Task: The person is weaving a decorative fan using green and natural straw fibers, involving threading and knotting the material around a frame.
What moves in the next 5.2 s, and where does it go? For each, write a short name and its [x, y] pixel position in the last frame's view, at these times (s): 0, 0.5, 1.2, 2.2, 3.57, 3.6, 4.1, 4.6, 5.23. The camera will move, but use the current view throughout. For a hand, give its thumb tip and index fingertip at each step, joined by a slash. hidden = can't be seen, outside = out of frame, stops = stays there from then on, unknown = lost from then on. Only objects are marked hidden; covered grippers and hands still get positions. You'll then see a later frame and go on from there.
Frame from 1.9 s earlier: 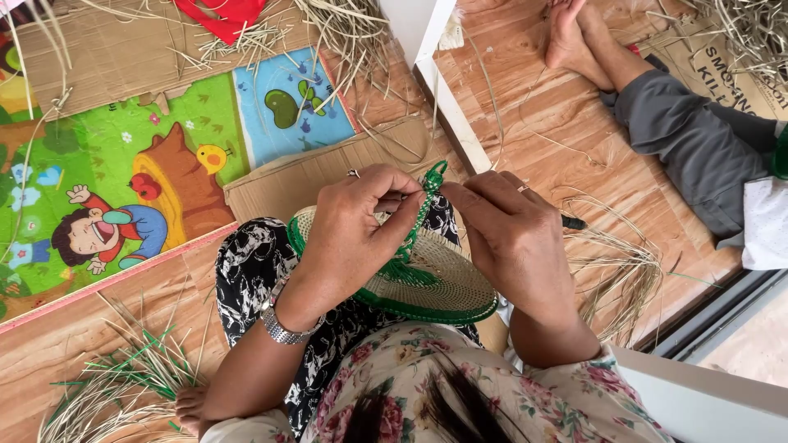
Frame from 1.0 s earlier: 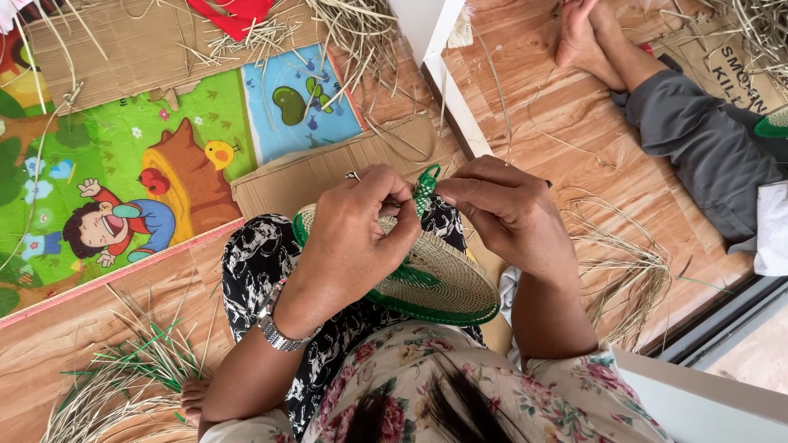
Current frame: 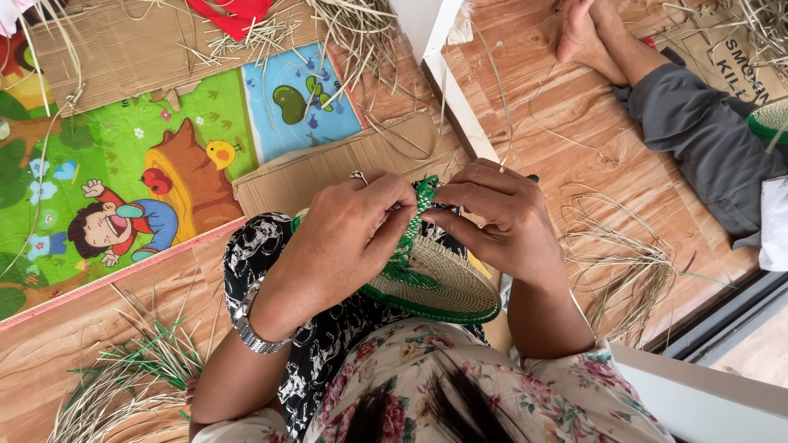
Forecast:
round woven straw fan with green trim and handle: [408, 269] [407, 269] [407, 268] [408, 266] [452, 255] [449, 253] [440, 256] [434, 258] [408, 259]
thin metal awl with black handle: [495, 193] hidden hidden hidden hidden hidden [493, 161] hidden hidden
left hand: [401, 208]/[409, 214] [399, 204]/[402, 208] [403, 197]/[403, 198] [416, 200]/[422, 196] [421, 198]/[420, 166] [417, 201]/[416, 167] unknown
right hand: [426, 210]/[428, 202] [421, 202]/[422, 200] [419, 203]/[425, 197] [428, 206]/[436, 200] [470, 196]/[480, 147] [474, 203]/[487, 141] [446, 166]/[455, 149] [468, 171]/[472, 154] [458, 155]/[451, 157]

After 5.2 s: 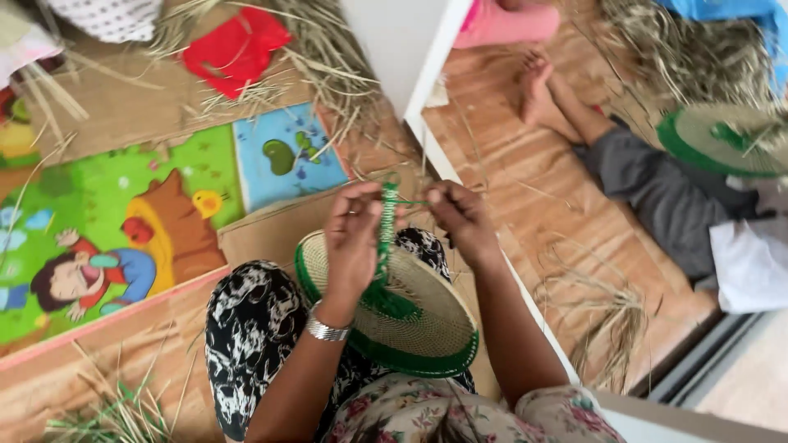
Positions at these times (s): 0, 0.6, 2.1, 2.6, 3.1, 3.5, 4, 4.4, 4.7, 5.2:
round woven straw fan with green trim and handle: [387, 299] [372, 307] [362, 290] [362, 288] [360, 291] [364, 299] [353, 308] [348, 312] stops
thin metal awl with black handle: hidden hidden hidden hidden [463, 237] [438, 218] [414, 216] [405, 218] stops
left hand: [376, 204]/[370, 181] [407, 230]/[393, 209] [387, 212]/[387, 206] [393, 219]/[386, 207] [382, 227]/[371, 223] [361, 233]/[352, 227] [319, 260]/[339, 250] [331, 275]/[335, 270] [329, 264]/[324, 257] [322, 261]/[318, 257]
right hand: [427, 193]/[421, 194] [414, 215]/[413, 208] [423, 217]/[409, 209] [420, 221]/[404, 213] [411, 222]/[390, 218] [387, 224]/[372, 228] [363, 228]/[352, 234] [356, 233]/[345, 241] stops

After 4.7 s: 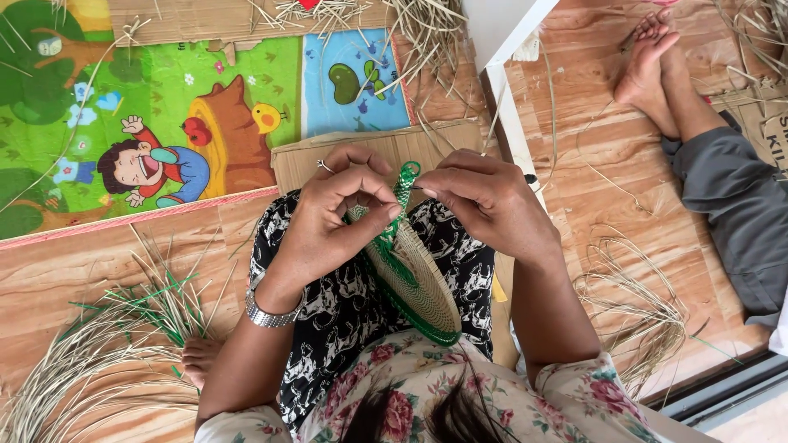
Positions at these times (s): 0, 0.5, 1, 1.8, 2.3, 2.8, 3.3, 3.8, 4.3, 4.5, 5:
thin metal awl with black handle: [486, 182] [485, 181] [486, 178] [482, 180] [481, 182] [489, 190] [486, 198] [470, 172] [471, 172] [472, 171] [469, 177]
left hand: [397, 209]/[395, 199] [389, 205]/[386, 200] [392, 202]/[386, 200] [390, 200]/[387, 200] [390, 197]/[387, 194] [387, 201]/[388, 198] [386, 202]/[386, 197] [383, 201]/[383, 198] [387, 193]/[385, 192] [386, 192]/[386, 191] [396, 201]/[390, 176]
right hand: [431, 185]/[417, 188] [430, 188]/[418, 193] [430, 191]/[419, 199] [428, 190]/[420, 201] [427, 191]/[411, 196] [438, 193]/[414, 197] [444, 189]/[413, 195] [427, 184]/[410, 191] [425, 180]/[412, 190] [428, 183]/[413, 191] [418, 199]/[406, 187]

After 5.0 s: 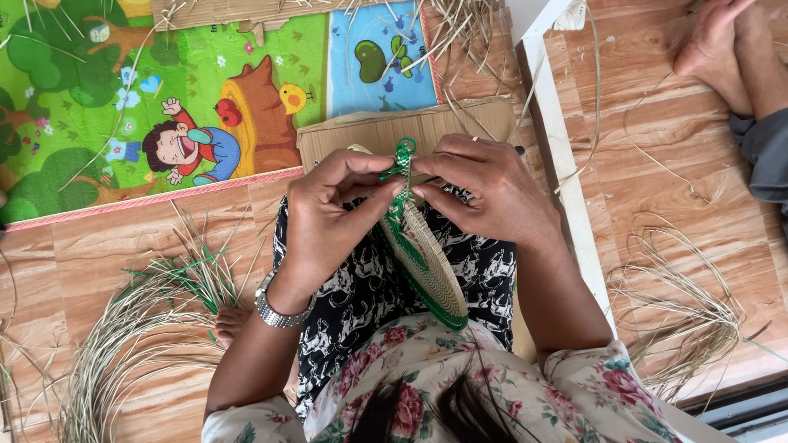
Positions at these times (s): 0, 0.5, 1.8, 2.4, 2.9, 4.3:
left hand: [400, 187]/[394, 161] [386, 171]/[388, 168] [392, 170]/[390, 170] [395, 167]/[389, 168] [415, 165]/[387, 145] [418, 165]/[404, 148]
right hand: [426, 185]/[412, 173] [419, 184]/[412, 177] [415, 183]/[408, 172] [416, 183]/[409, 173] [406, 168]/[417, 157] [451, 141]/[434, 127]

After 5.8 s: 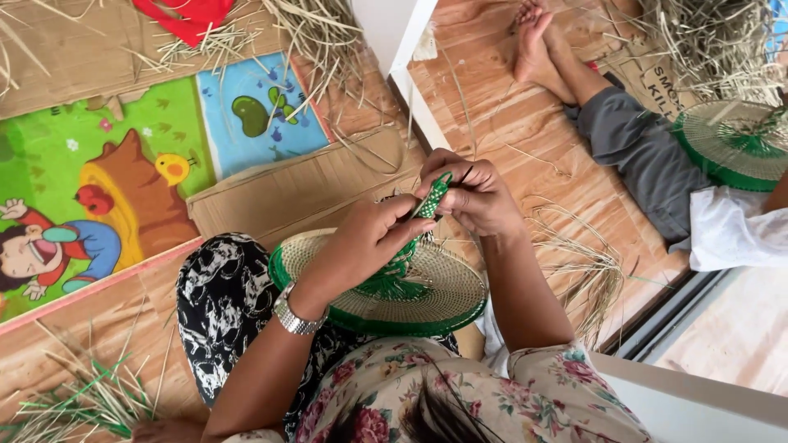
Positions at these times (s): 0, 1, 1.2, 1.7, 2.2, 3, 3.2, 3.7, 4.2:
round woven straw fan with green trim and handle: [379, 278] [389, 270] [383, 271] [384, 262] [384, 266] [387, 261] [385, 257] [350, 275] [331, 293]
thin metal awl with black handle: hidden [470, 177] [468, 175] [459, 176] [449, 177] [463, 166] [467, 163] hidden hidden
left hand: [429, 218]/[414, 235] [429, 203]/[441, 169] [427, 200]/[429, 163] [415, 184]/[418, 155] [412, 186]/[416, 155] [410, 181]/[418, 154] [398, 176]/[410, 149] [360, 169]/[367, 142] [330, 188]/[341, 163]
right hand: [440, 191]/[426, 182] [442, 179]/[437, 167] [434, 174]/[432, 166] [430, 168]/[431, 150] [419, 158]/[413, 149] [406, 161]/[415, 157] [433, 145]/[425, 150] [363, 177]/[376, 163] [348, 187]/[352, 200]

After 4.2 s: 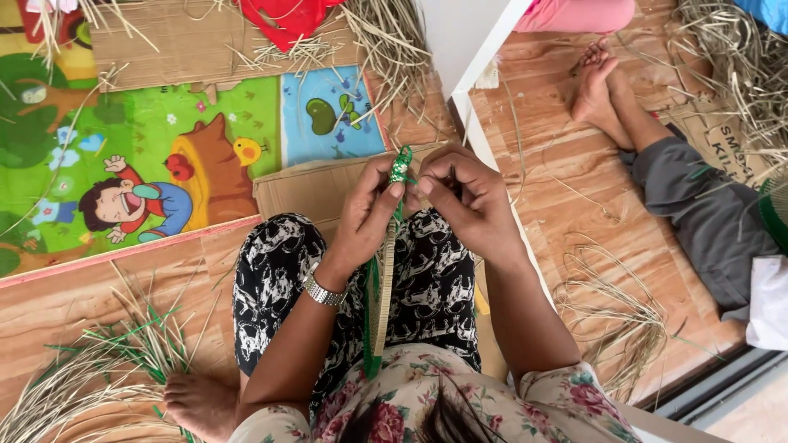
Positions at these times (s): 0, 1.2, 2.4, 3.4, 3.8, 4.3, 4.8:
round woven straw fan with green trim and handle: [382, 277] outside outside outside outside outside outside
thin metal awl with black handle: hidden [466, 352] [529, 438] outside outside outside outside
left hand: [395, 183]/[408, 163] [374, 367]/[403, 328] outside outside/[440, 406] outside outside outside
right hand: [414, 182]/[417, 194] [405, 349]/[397, 329] outside/[457, 410] outside outside outside outside

